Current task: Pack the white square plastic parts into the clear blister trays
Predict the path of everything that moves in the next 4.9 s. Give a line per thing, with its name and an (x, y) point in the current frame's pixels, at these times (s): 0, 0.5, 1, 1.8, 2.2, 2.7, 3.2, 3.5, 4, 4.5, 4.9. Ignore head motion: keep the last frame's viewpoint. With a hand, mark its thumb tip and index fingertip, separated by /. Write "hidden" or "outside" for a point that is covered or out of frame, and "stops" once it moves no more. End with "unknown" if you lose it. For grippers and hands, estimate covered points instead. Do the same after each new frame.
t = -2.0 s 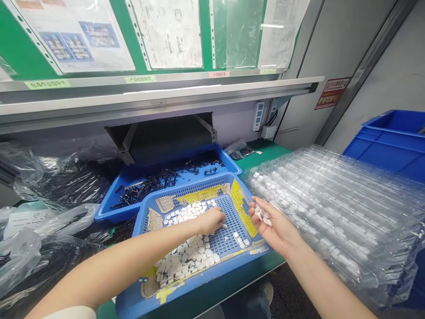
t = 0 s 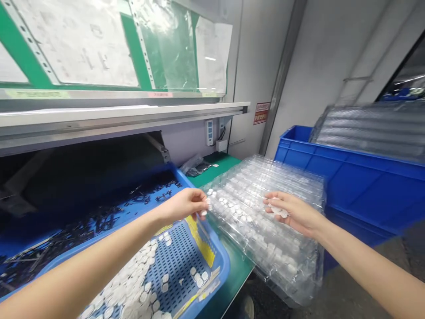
handful of white square plastic parts: hidden hidden hidden hidden hidden hidden hidden (174, 257) (180, 235) (203, 220) (286, 205)
left hand: (211, 207)/(208, 209) (247, 213)/(252, 216) outside/(168, 278) (148, 280)/(146, 286) (150, 271)/(153, 283) (147, 254)/(140, 274) (153, 270)/(150, 272) (165, 266)/(160, 264) (166, 226)/(164, 231) (181, 204)/(175, 223) (247, 186)/(238, 202)
right hand: (264, 204)/(264, 200) (284, 246)/(270, 232) (222, 243)/(221, 236) (204, 273)/(202, 274) (208, 262)/(204, 268) (170, 284)/(166, 276) (168, 267)/(168, 268) (170, 255)/(170, 256) (173, 224)/(173, 231) (198, 211)/(201, 212) (275, 193)/(279, 201)

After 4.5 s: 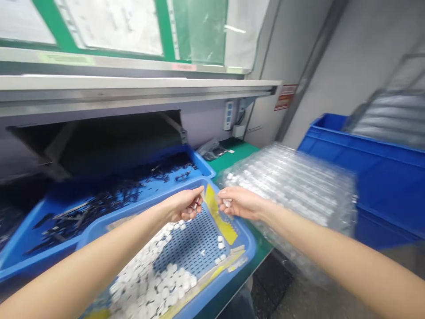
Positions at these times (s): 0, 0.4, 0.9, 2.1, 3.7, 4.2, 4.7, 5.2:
handful of white square plastic parts: (226, 203) (322, 198) (282, 229) (236, 235) (225, 236) (220, 237) (211, 239) (224, 235)
left hand: (205, 185)/(200, 202) (278, 174)/(265, 189) (279, 200)/(271, 205) (198, 295)/(200, 286) unknown
right hand: (222, 194)/(225, 195) (309, 184)/(314, 193) (275, 207)/(263, 214) (226, 217)/(229, 218) (220, 219)/(217, 210) (214, 222)/(210, 214) (209, 220)/(206, 215) (220, 219)/(218, 215)

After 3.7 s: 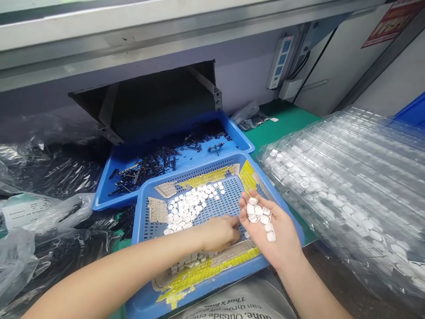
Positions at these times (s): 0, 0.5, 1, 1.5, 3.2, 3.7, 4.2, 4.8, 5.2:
handful of white square plastic parts: (260, 217) (254, 218) (245, 218) (258, 216) hidden hidden hidden hidden hidden
handful of white square plastic parts: hidden hidden hidden hidden hidden (196, 224) (193, 222) (205, 218) (209, 222)
right hand: (256, 199)/(253, 190) (248, 202)/(244, 192) (243, 199)/(241, 194) (255, 200)/(253, 195) (287, 150)/(281, 144) (310, 139)/(309, 153) (224, 185)/(221, 183) (214, 199)/(201, 202) (212, 206)/(203, 203)

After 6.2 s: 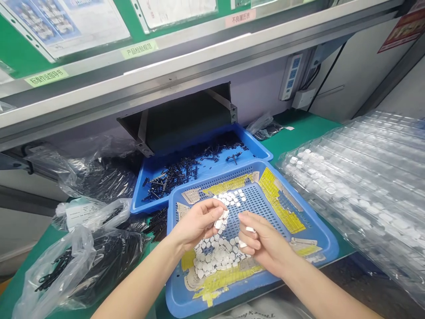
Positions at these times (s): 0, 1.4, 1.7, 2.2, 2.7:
handful of white square plastic parts: (247, 234) (255, 215) (277, 210) (283, 212) (289, 217)
left hand: (225, 207)/(226, 210) (252, 193)/(265, 188) (230, 212)/(233, 216) (222, 224)/(223, 222) (222, 212)/(226, 217)
right hand: (239, 215)/(245, 223) (255, 206)/(255, 216) (278, 199)/(272, 204) (283, 201)/(278, 208) (291, 207)/(285, 214)

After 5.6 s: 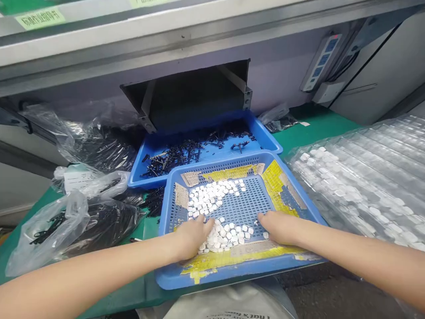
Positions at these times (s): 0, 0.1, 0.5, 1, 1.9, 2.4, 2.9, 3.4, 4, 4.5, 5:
handful of white square plastic parts: hidden hidden hidden hidden (249, 194) (256, 194) (260, 193) (263, 195) (281, 188) (282, 190) (287, 188)
left hand: (193, 248)/(212, 220) (200, 247)/(217, 218) (221, 201)/(225, 194) unknown
right hand: (271, 234)/(260, 228) (267, 236)/(257, 228) (258, 218)/(251, 210) (252, 214)/(246, 206) (249, 187)/(247, 184) (256, 192)/(255, 182) (256, 188)/(264, 186) (263, 189)/(262, 181) (275, 175)/(279, 175) (276, 175)/(278, 176) (283, 174)/(287, 173)

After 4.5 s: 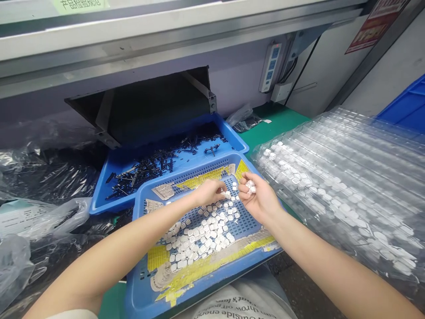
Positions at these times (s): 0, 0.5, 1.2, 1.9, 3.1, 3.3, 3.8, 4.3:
left hand: (224, 195)/(224, 195) (229, 186)/(231, 184) (227, 188)/(229, 188) (232, 186)/(230, 181) (228, 177)/(231, 179) (215, 200)/(218, 197) (210, 204)/(214, 203) (246, 176)/(240, 175)
right hand: (244, 174)/(246, 175) (250, 172)/(253, 170) (248, 171)/(250, 170) (253, 165)/(252, 171) (245, 169)/(242, 169) (243, 170)/(244, 171) (239, 173)/(240, 175) (253, 166)/(244, 169)

